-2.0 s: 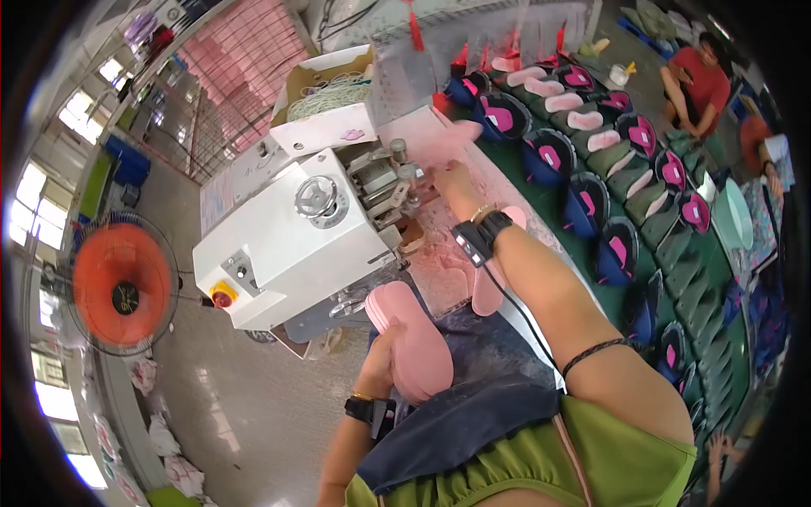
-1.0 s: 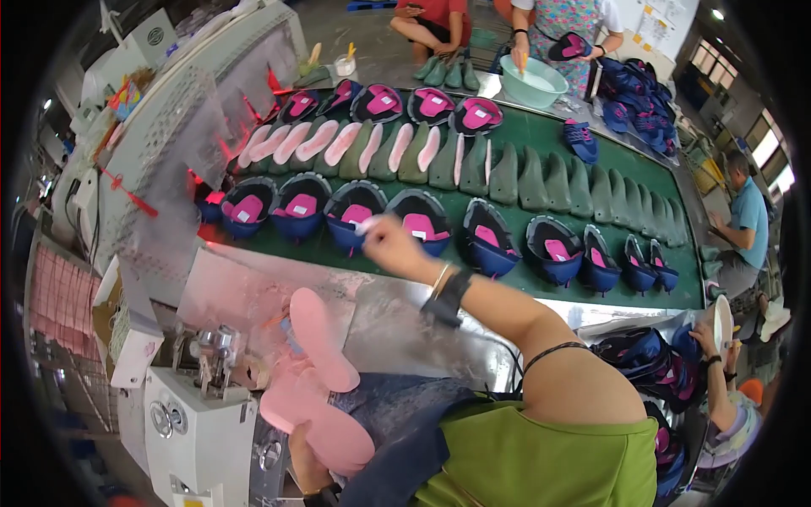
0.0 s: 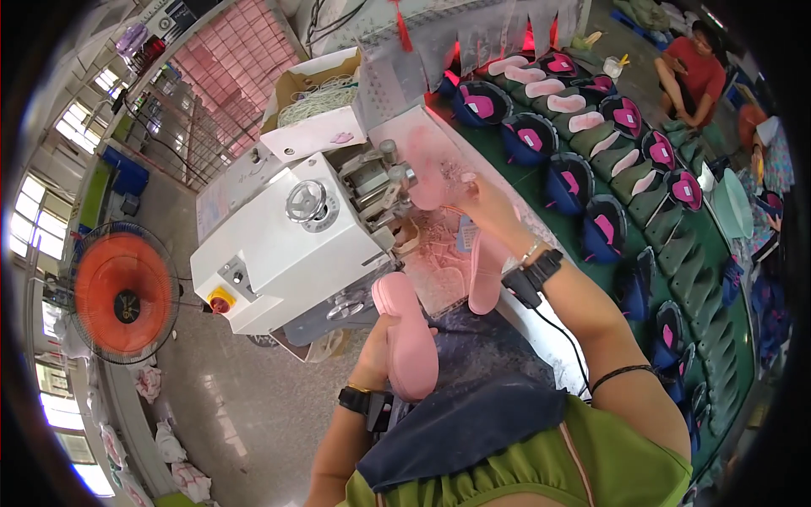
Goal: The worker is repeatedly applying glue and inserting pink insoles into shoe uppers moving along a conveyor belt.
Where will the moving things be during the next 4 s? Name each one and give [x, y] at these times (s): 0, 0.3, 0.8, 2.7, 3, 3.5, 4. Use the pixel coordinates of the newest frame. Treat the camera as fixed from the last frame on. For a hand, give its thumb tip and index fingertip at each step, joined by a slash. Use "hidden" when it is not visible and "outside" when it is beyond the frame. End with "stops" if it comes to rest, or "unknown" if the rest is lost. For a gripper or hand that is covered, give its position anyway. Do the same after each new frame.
stack of pink insoles: [405, 335] [407, 337] [404, 338] [412, 350] [401, 355] [409, 349] [429, 345]
pink insole: [428, 169] [429, 200] [528, 138] [686, 244] stops
pink insole: hidden hidden hidden [453, 211] [435, 158] [679, 217] [701, 258]
left hand: [399, 319]/[421, 313] [402, 321]/[424, 323] [384, 327]/[396, 322] [402, 332]/[425, 332] [388, 340]/[401, 337] [398, 341]/[408, 337] [425, 335]/[432, 331]
right hand: [461, 200]/[468, 184] [447, 196]/[459, 189] [499, 162]/[495, 168] [472, 211]/[478, 204] [433, 182]/[438, 190] [654, 237]/[654, 238] [608, 237]/[609, 240]

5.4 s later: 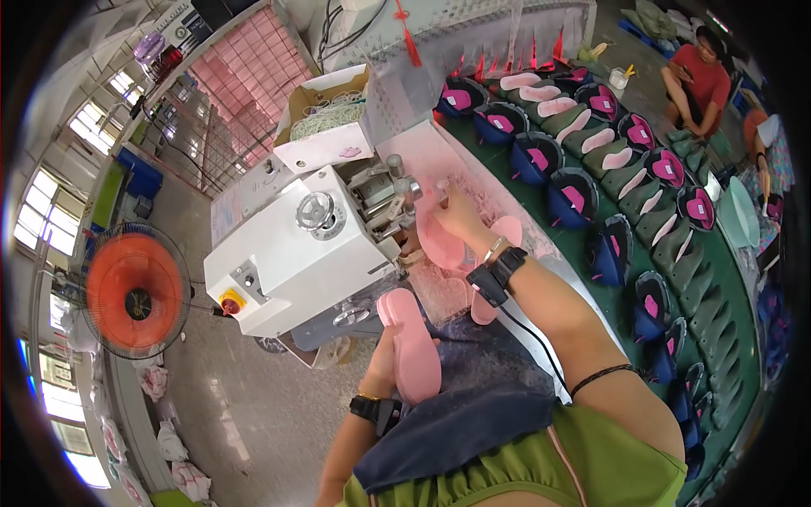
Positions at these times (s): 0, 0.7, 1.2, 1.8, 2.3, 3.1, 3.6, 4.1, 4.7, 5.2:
stack of pink insoles: [411, 343] [400, 348] [412, 342] [427, 340] [403, 360] [403, 355] [409, 346] [418, 343] [420, 353] [413, 363]
pink insole: [436, 218] [430, 180] [653, 214] [695, 252] stops
pink insole: hidden hidden hidden hidden [457, 258] [437, 204] [623, 195] [711, 274] [703, 274] [703, 274]
pink insole: hidden hidden hidden hidden hidden hidden hidden hidden [453, 327] [445, 231]
left hand: [401, 327]/[422, 322] [391, 331]/[404, 331] [404, 325]/[420, 331] [423, 332]/[430, 327] [396, 341]/[415, 335] [391, 337]/[406, 337] [406, 346]/[411, 336] [411, 334]/[421, 339] [416, 328]/[431, 328] [401, 342]/[424, 342]
right hand: [436, 209]/[445, 187] [429, 202]/[439, 203] [625, 231]/[622, 232] [603, 246]/[606, 242] [462, 244]/[465, 238] [440, 209]/[453, 210] [593, 210]/[594, 214] [688, 277]/[693, 272] [454, 316]/[456, 311] [456, 233]/[462, 224]

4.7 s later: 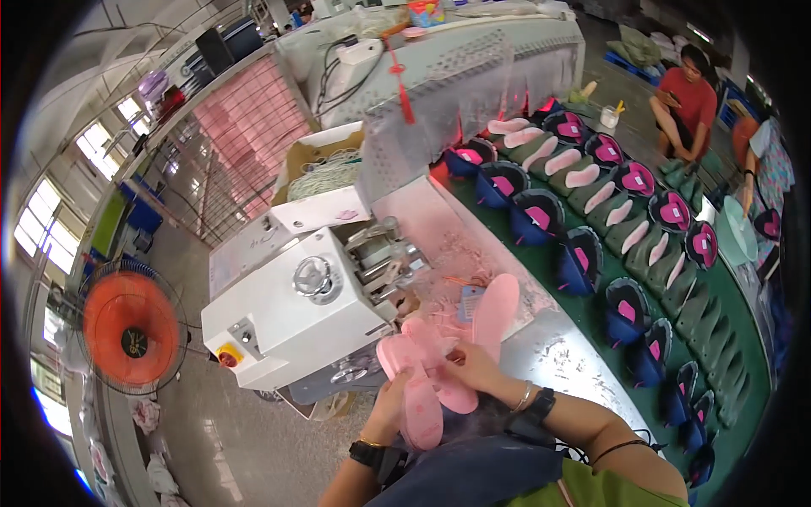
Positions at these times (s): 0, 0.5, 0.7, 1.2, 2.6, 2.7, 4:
stack of pink insoles: [412, 393] [405, 403] [403, 404] [403, 409] [412, 398] [410, 400] [391, 401]
pink insole: [440, 365] [431, 277] [424, 243] [428, 254] hidden hidden [698, 306]
pink insole: hidden hidden hidden hidden [440, 357] [442, 348] [480, 203]
left hand: [407, 370]/[422, 370] [392, 383]/[416, 383] [390, 383]/[413, 384] [392, 388]/[407, 387] [414, 391]/[420, 383] [410, 389]/[419, 382] [384, 382]/[399, 381]
right hand: [444, 358]/[446, 353] [444, 280]/[449, 271] [460, 282]/[464, 267] [429, 254]/[440, 255] [451, 344]/[453, 338] [453, 332]/[456, 328] [474, 232]/[473, 236]

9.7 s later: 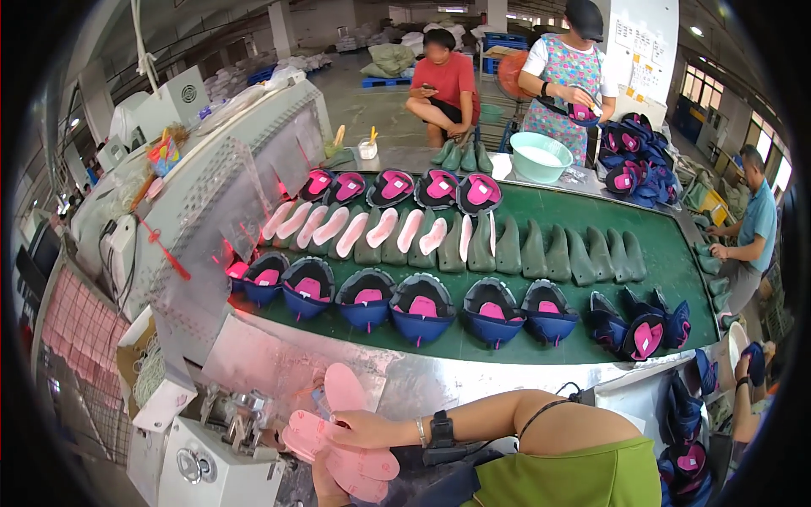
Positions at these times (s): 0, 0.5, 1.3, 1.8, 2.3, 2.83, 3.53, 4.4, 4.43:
stack of pink insoles: [340, 468] outside [339, 502] [340, 503] [337, 494] [339, 483] outside stops
pink insole: [342, 445] [311, 422] [262, 392] [305, 301] [544, 243] [513, 244] stops
pink insole: hidden hidden hidden hidden hidden hidden [275, 409] [245, 358] [252, 349]
left hand: [321, 445]/[337, 439] [326, 499]/[344, 487] [325, 500]/[343, 495] [319, 498]/[335, 489] [321, 485]/[339, 482] [329, 480]/[330, 470] [314, 501]/[336, 489] outside/[334, 499] outside/[334, 500]
right hand: [330, 430]/[338, 429] [302, 409]/[297, 397] [273, 392]/[280, 382] [314, 325]/[320, 328] [544, 265]/[547, 258] [353, 429]/[353, 420] [279, 394]/[275, 375] [261, 374]/[255, 383] [265, 366]/[263, 372]

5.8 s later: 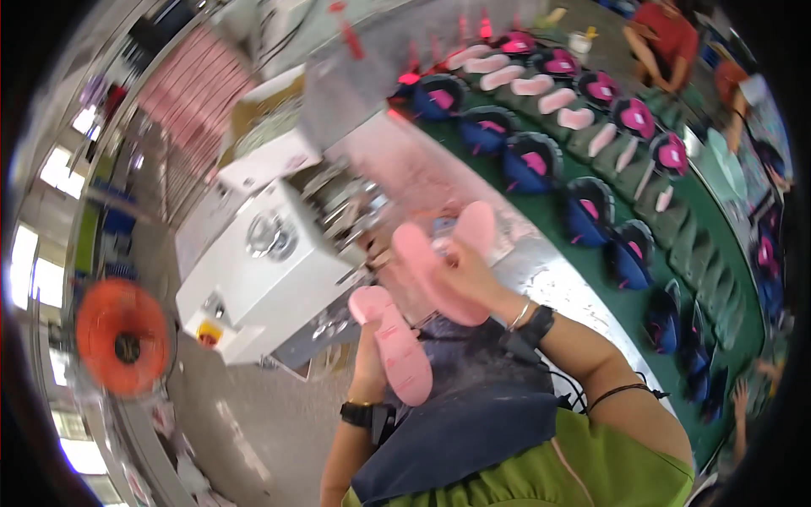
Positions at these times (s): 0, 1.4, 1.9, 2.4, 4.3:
stack of pink insoles: [393, 343] [389, 340] [399, 329] [417, 316] [373, 328]
pink insole: [437, 274] [503, 128] [651, 215] [641, 200] [641, 200]
left hand: [378, 320]/[398, 315] [384, 325]/[395, 321] [390, 315]/[407, 318] [408, 310]/[418, 309] [361, 314]/[372, 313]
right hand: [438, 270]/[435, 253] [522, 161]/[520, 163] [650, 235]/[657, 230] [458, 288]/[462, 283] [527, 158]/[533, 158]

